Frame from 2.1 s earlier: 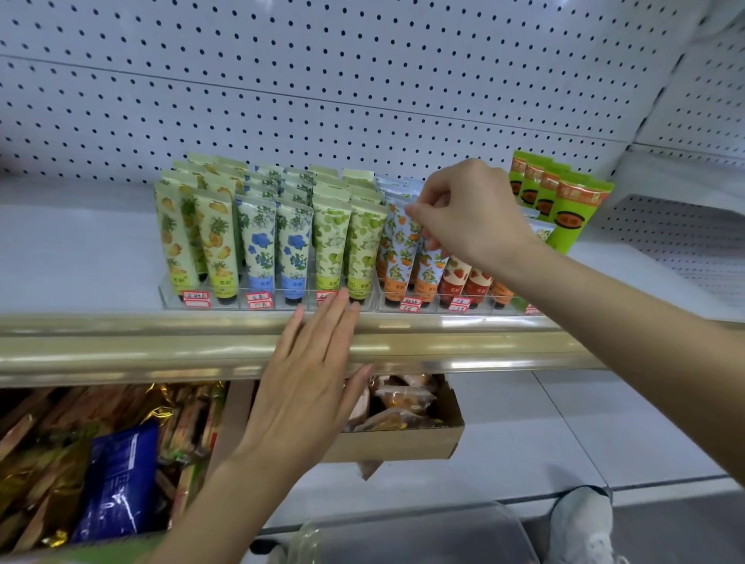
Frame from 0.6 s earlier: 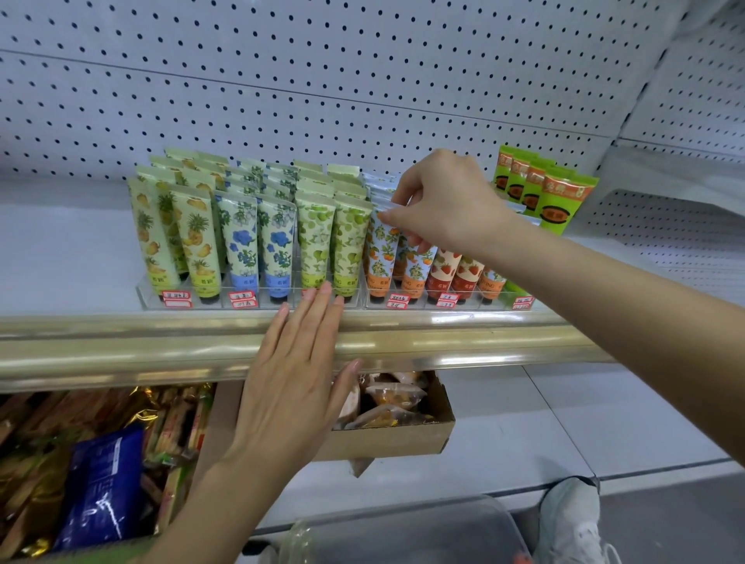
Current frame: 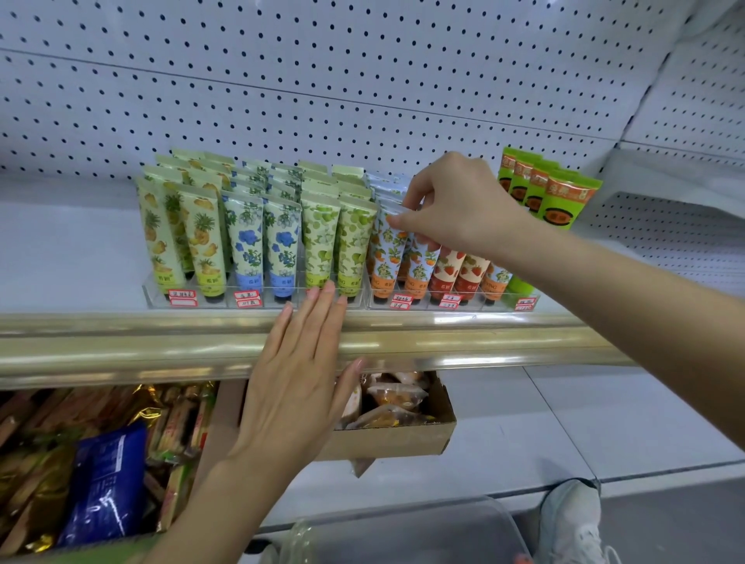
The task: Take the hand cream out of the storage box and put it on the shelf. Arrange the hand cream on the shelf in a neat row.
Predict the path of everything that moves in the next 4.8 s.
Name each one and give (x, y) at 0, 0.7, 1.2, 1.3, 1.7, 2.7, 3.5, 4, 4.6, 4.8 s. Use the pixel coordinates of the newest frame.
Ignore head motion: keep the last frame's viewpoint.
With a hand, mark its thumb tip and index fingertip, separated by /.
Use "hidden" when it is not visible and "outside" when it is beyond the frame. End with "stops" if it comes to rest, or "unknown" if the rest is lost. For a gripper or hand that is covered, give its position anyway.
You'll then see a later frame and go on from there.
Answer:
left hand: (358, 351)/(337, 295) (358, 352)/(337, 296) (359, 351)/(337, 294) (359, 354)/(339, 294) (237, 306)/(174, 244) (209, 284)/(170, 281) (202, 280)/(161, 275) (201, 280)/(165, 273) (199, 280)/(168, 271) (193, 273)/(148, 254)
right hand: (394, 210)/(411, 217) (392, 211)/(414, 214) (394, 212)/(421, 211) (395, 211)/(417, 213) (373, 169)/(387, 171) (107, 176)/(152, 182) (122, 182)/(147, 191) (155, 173)/(187, 183) (166, 175)/(191, 188) (159, 159)/(195, 177)

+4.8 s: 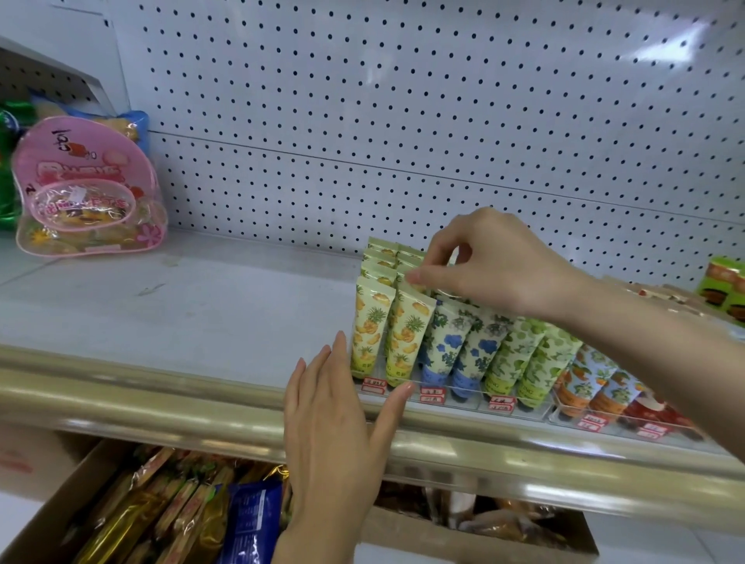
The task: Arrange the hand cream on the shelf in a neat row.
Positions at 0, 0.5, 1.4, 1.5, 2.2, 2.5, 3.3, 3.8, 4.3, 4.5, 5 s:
left hand: (404, 372)/(345, 336) (430, 402)/(350, 285) (414, 395)/(356, 292) (416, 394)/(357, 291) (416, 392)/(357, 293) (418, 394)/(357, 292) (417, 396)/(358, 291) (414, 395)/(357, 294) (416, 377)/(359, 317) (417, 379)/(360, 323) (416, 378)/(359, 330)
right hand: (401, 269)/(426, 286) (445, 198)/(459, 210) (370, 234)/(388, 238) (371, 235)/(390, 240) (370, 234)/(392, 242) (400, 222)/(419, 232) (396, 240)/(417, 249) (393, 238)/(413, 247) (459, 247)/(475, 254) (461, 253)/(477, 260) (461, 256)/(482, 265)

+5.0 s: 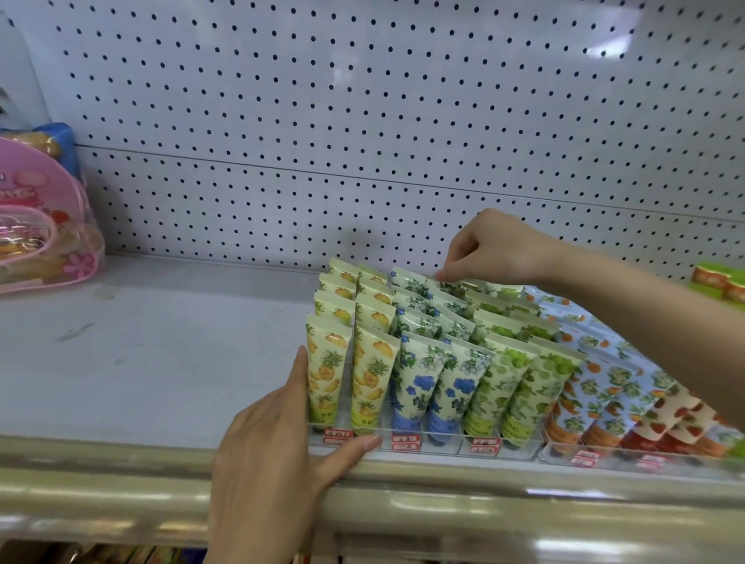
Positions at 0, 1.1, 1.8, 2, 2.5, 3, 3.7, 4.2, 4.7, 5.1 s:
left hand: (384, 428)/(320, 367) (383, 434)/(321, 360) (383, 430)/(320, 355) (383, 430)/(320, 354) (384, 430)/(324, 358) (385, 429)/(322, 356) (383, 432)/(321, 363) (385, 434)/(320, 367) (385, 433)/(319, 364) (392, 450)/(304, 334)
right hand: (431, 275)/(454, 285) (392, 287)/(418, 294) (399, 274)/(425, 284) (431, 274)/(455, 283) (410, 303)/(432, 307) (405, 309)/(431, 316) (440, 318)/(458, 320) (444, 305)/(465, 312) (492, 314)/(500, 316) (584, 302)/(599, 311)

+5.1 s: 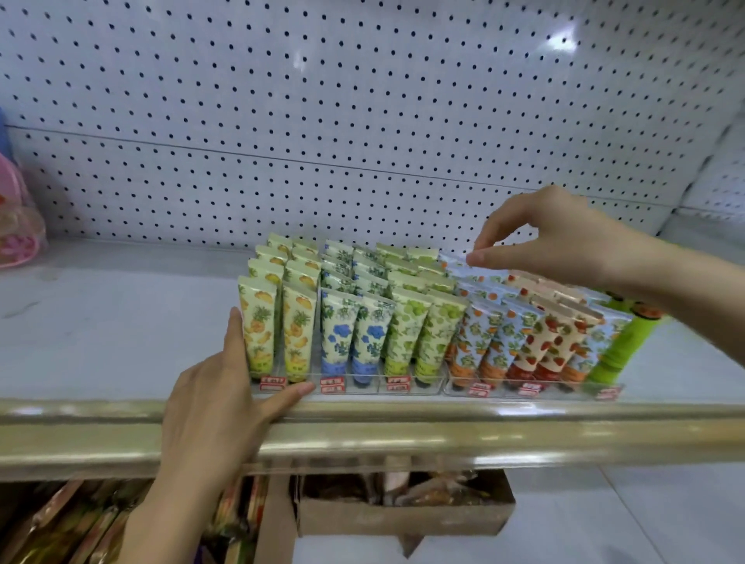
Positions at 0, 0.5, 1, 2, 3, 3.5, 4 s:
left hand: (316, 385)/(243, 298) (324, 390)/(239, 293) (322, 393)/(234, 296) (324, 396)/(239, 283) (324, 393)/(241, 289) (320, 392)/(251, 288) (316, 392)/(256, 299)
right hand: (462, 257)/(475, 263) (445, 232)/(460, 240) (464, 233)/(470, 236) (417, 243)/(432, 253) (488, 244)/(498, 252) (485, 253)/(494, 258) (453, 271)/(470, 277)

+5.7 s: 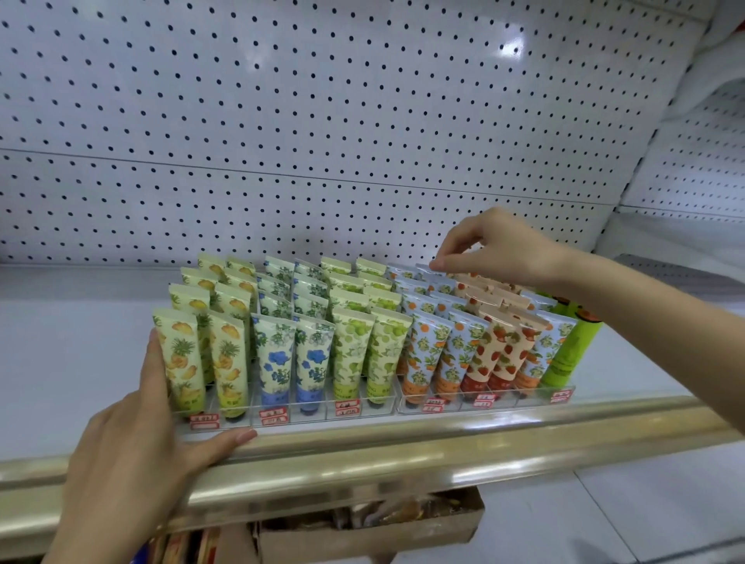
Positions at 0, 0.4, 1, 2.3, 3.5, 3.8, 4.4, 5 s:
right hand: (426, 264)/(437, 270) (465, 285)/(476, 290) (532, 274)/(529, 271) (517, 247)/(516, 255) (395, 287)/(404, 289) (383, 295)/(398, 295) (421, 299)/(440, 303) (431, 309)/(435, 311)

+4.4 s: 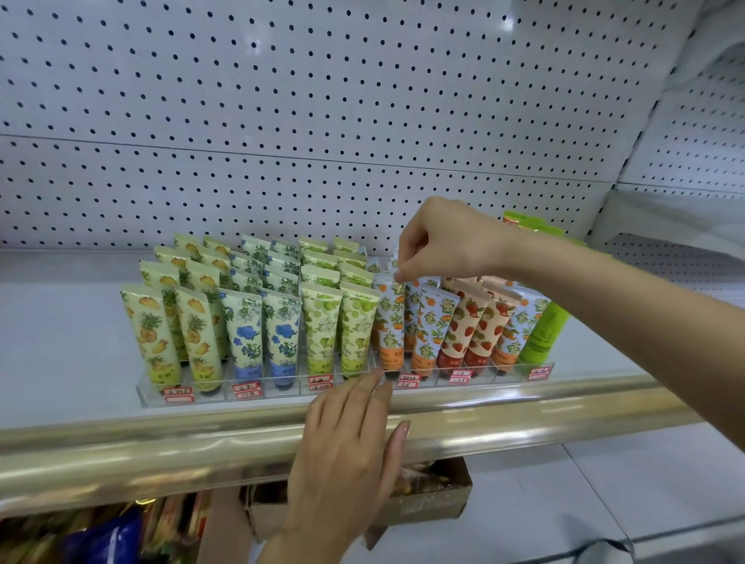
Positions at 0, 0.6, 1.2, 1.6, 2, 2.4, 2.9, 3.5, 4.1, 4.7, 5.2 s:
right hand: (393, 274)/(411, 278) (402, 284)/(406, 287) (389, 286)/(395, 287) (385, 235)/(392, 240) (366, 250)/(377, 254) (370, 257)/(381, 259) (388, 257)/(400, 262) (369, 266)/(388, 268) (385, 270)/(395, 270) (378, 267)/(401, 267) (376, 231)/(382, 234)

